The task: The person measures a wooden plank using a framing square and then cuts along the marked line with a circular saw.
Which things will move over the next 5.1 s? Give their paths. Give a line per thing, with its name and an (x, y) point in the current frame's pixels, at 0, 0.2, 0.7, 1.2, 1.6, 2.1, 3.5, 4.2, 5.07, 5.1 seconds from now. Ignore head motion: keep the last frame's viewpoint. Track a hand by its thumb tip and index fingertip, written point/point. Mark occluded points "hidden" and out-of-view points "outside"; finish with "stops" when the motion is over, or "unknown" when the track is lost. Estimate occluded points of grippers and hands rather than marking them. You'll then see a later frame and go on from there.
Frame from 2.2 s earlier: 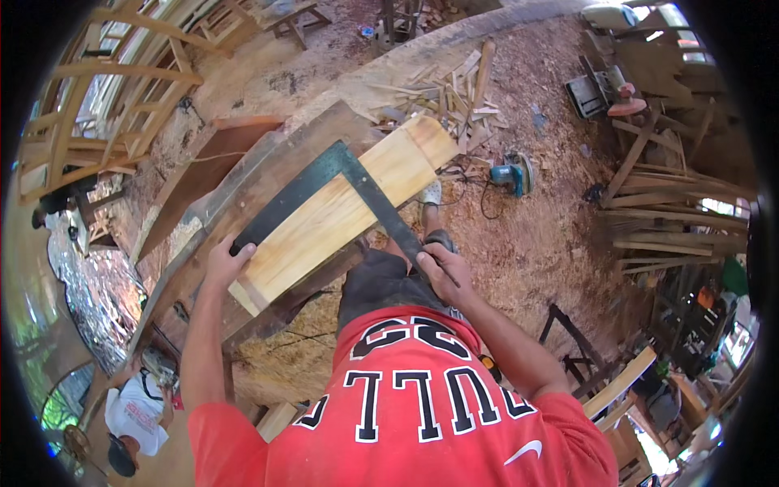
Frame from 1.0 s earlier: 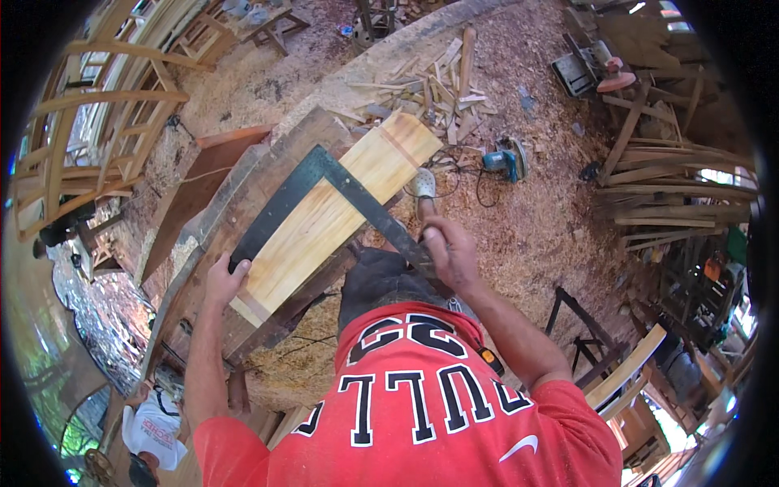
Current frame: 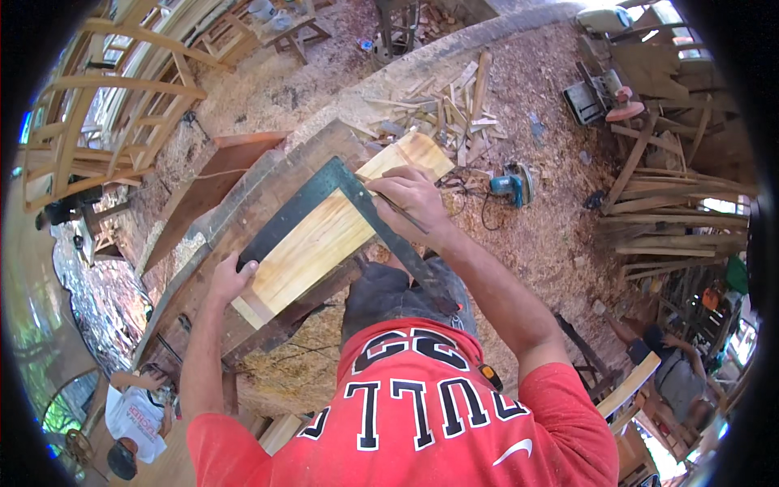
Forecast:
black metal framing square: (320, 185) (321, 184) (318, 185) (319, 185) (318, 185) (319, 185) (325, 175) (444, 85) (462, 87) (463, 87)
short wooden plank: (324, 235) (324, 235) (324, 235) (324, 235) (324, 235) (324, 235) (324, 235) (319, 235) (257, 218) (257, 218)
pencil: (399, 209) (406, 221) (401, 217) (422, 249) (434, 266) (418, 251) hidden hidden hidden hidden
left hand: (255, 264)/(244, 259) (255, 263)/(242, 259) (255, 263)/(241, 261) (255, 263)/(243, 263) (254, 263)/(241, 264) (254, 263)/(241, 261) (250, 248)/(242, 250) (334, 256)/(311, 204) (264, 246)/(242, 208) (263, 247)/(241, 210)
right hand: (380, 202)/(372, 185) (390, 214)/(382, 200) (387, 211)/(382, 196) (410, 238)/(405, 226) (422, 256)/(417, 239) (407, 243)/(400, 227) (427, 252)/(426, 258) (537, 208)/(528, 212) (541, 221)/(535, 228) (541, 221)/(535, 228)

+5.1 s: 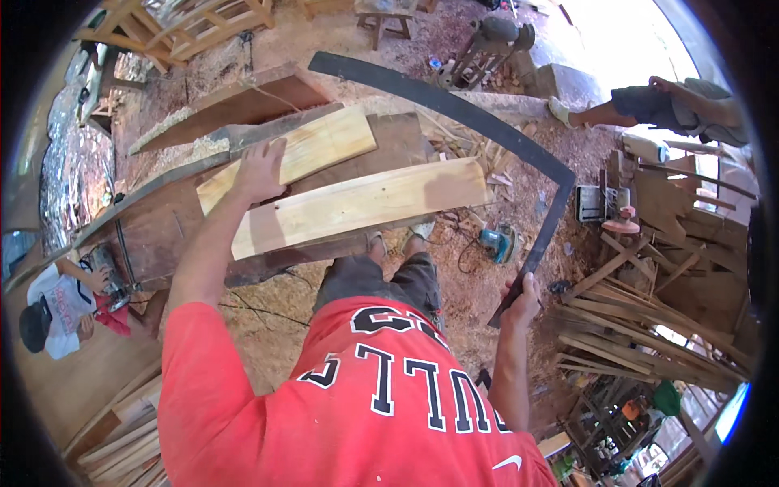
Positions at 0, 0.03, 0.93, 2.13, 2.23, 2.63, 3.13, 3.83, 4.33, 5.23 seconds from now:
black metal framing square: (521, 145) (522, 145) (544, 148) (491, 138) (499, 134) (489, 142) (447, 162) (462, 174) (460, 168) (455, 179)
short wooden plank: (292, 155) (292, 154) (283, 159) (272, 164) (275, 165) (231, 201) (212, 200) stops
long wooden plank: (363, 203) (363, 203) (372, 202) (378, 219) (378, 219) (378, 219) (378, 219) (392, 217) (412, 206) (409, 212)
pencil: hidden hidden hidden hidden hidden hidden (515, 285) (511, 301) (512, 294) hidden
left hand: (283, 183)/(283, 138) (280, 184)/(281, 139) (323, 239)/(309, 191) (307, 175)/(291, 126) (306, 176)/(292, 128) (242, 208)/(233, 172) (239, 184)/(215, 163) (297, 250)/(286, 207) (325, 240)/(313, 198) (298, 242)/(272, 194)
right hand: (531, 273)/(523, 277) (531, 273)/(523, 277) (543, 276)/(535, 281) (532, 265)/(522, 268) (536, 265)/(526, 269) (534, 269)/(524, 275) (503, 266)/(497, 271) (503, 278)/(495, 284) (502, 271)/(494, 279) (517, 273)/(510, 280)

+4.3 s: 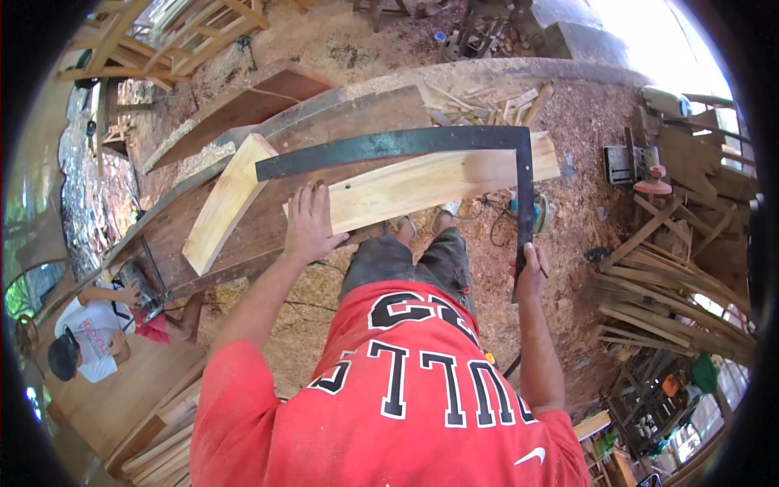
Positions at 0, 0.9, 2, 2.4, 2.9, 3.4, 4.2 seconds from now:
black metal framing square: (472, 138) (470, 149) (464, 102) (465, 102) (525, 86) (568, 103) (672, 106)
left hand: (341, 228)/(322, 187) (315, 232)/(281, 189) (333, 213)/(320, 186) (343, 200)/(334, 177) (308, 161)/(302, 144) (394, 152)/(378, 121) (505, 58)/(504, 19)
right hand: (529, 243)/(522, 251) (545, 244)/(539, 251) (515, 208)/(510, 210) (534, 197)/(531, 198) (590, 208)/(587, 207) (614, 251)/(612, 248) (668, 308)/(670, 300)

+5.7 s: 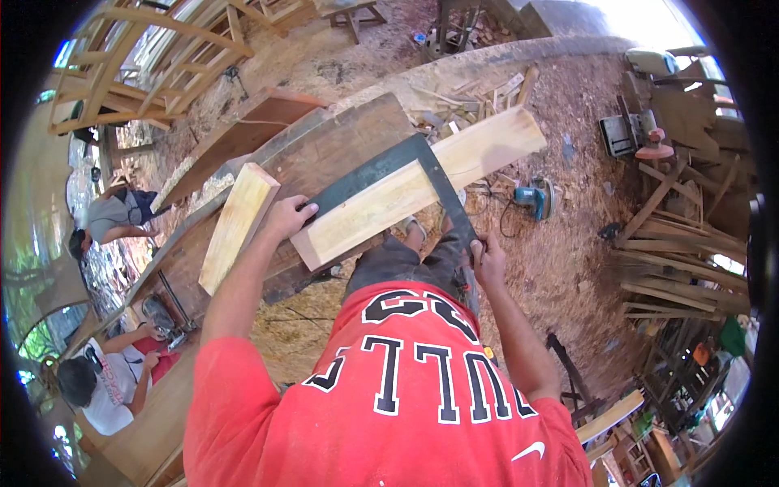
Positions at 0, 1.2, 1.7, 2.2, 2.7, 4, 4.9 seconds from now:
black metal framing square: (396, 157) (381, 159) (380, 156) (380, 156) (364, 162) (367, 161) (360, 163)
pencil: hidden (474, 239) (473, 240) (480, 235) (478, 176) (455, 172) hidden
left hand: (315, 209)/(307, 203) (315, 232)/(309, 210) (313, 233)/(308, 207) (312, 233)/(307, 207) (309, 236)/(305, 210) (310, 234)/(307, 207) (305, 245)/(292, 223)
right hand: (474, 240)/(472, 239) (473, 226)/(475, 222) (471, 225)/(473, 222) (477, 219)/(478, 215) (468, 171)/(465, 160) (442, 166)/(441, 156) (470, 226)/(473, 221)

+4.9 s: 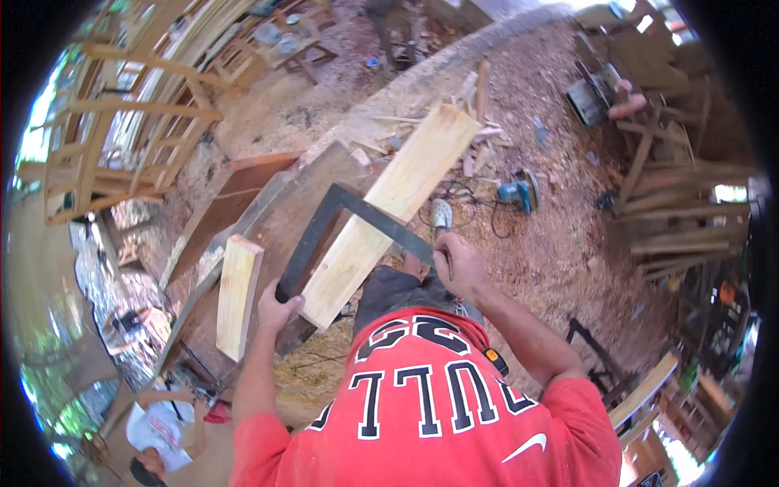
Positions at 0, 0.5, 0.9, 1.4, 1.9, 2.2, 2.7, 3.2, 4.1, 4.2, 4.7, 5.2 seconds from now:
black metal framing square: (325, 215) (274, 248) (241, 228) (215, 321) (187, 321) (183, 298) (194, 282) (158, 283) (172, 281) stops
pencil: hidden hidden hidden hidden hidden (352, 209) (378, 200) (436, 217) hidden hidden hidden hidden
left hand: (297, 298)/(282, 280) (262, 303)/(240, 296) (345, 279)/(344, 273) (230, 346)/(230, 335) (170, 329)/(169, 336) (142, 286)/(141, 293) (154, 264)/(156, 271) (181, 273)/(171, 283) (288, 255)/(279, 240) (306, 252)/(295, 235) (404, 238)/(371, 189) (401, 220)/(387, 176)
right hand: (437, 254)/(439, 248) (413, 236)/(410, 231) (347, 220)/(345, 215) (246, 305)/(245, 300) (299, 248)/(295, 244) (344, 221)/(339, 219) (368, 211)/(363, 209) (433, 226)/(432, 224) (470, 322)/(470, 306) (472, 318)/(474, 309) (479, 314)/(478, 306) (495, 306)/(495, 304)

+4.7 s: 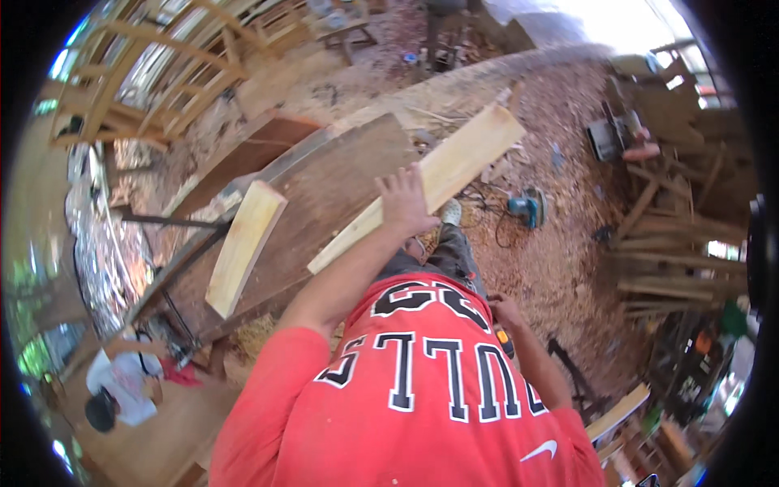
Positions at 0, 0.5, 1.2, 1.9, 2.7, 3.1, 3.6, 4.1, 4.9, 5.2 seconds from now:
long wooden plank: (420, 189) (420, 188) (421, 182) (410, 169) (339, 183) (288, 188) (298, 190) (364, 187) (417, 169) (418, 164)
teal circular saw: (528, 207) (528, 207) (528, 207) (528, 207) (528, 207) (528, 203) (525, 205) (539, 217) (550, 252) (528, 247)
left hand: (433, 216)/(411, 164) (431, 199)/(427, 154) (334, 258)/(307, 219) (339, 249)/(307, 216) (307, 265)/(284, 217) (303, 271)/(286, 225) (319, 267)/(296, 224) (317, 265)/(284, 229) (319, 213)/(306, 206) (313, 208)/(306, 208)
right hand: (486, 305)/(485, 298) (502, 299)/(501, 298) (514, 299)/(512, 298) (524, 273)/(522, 274) (522, 248)/(522, 250) (522, 221)/(530, 216) (523, 206)/(524, 204) (539, 243)/(540, 233) (553, 267)/(554, 256) (537, 277)/(540, 252)

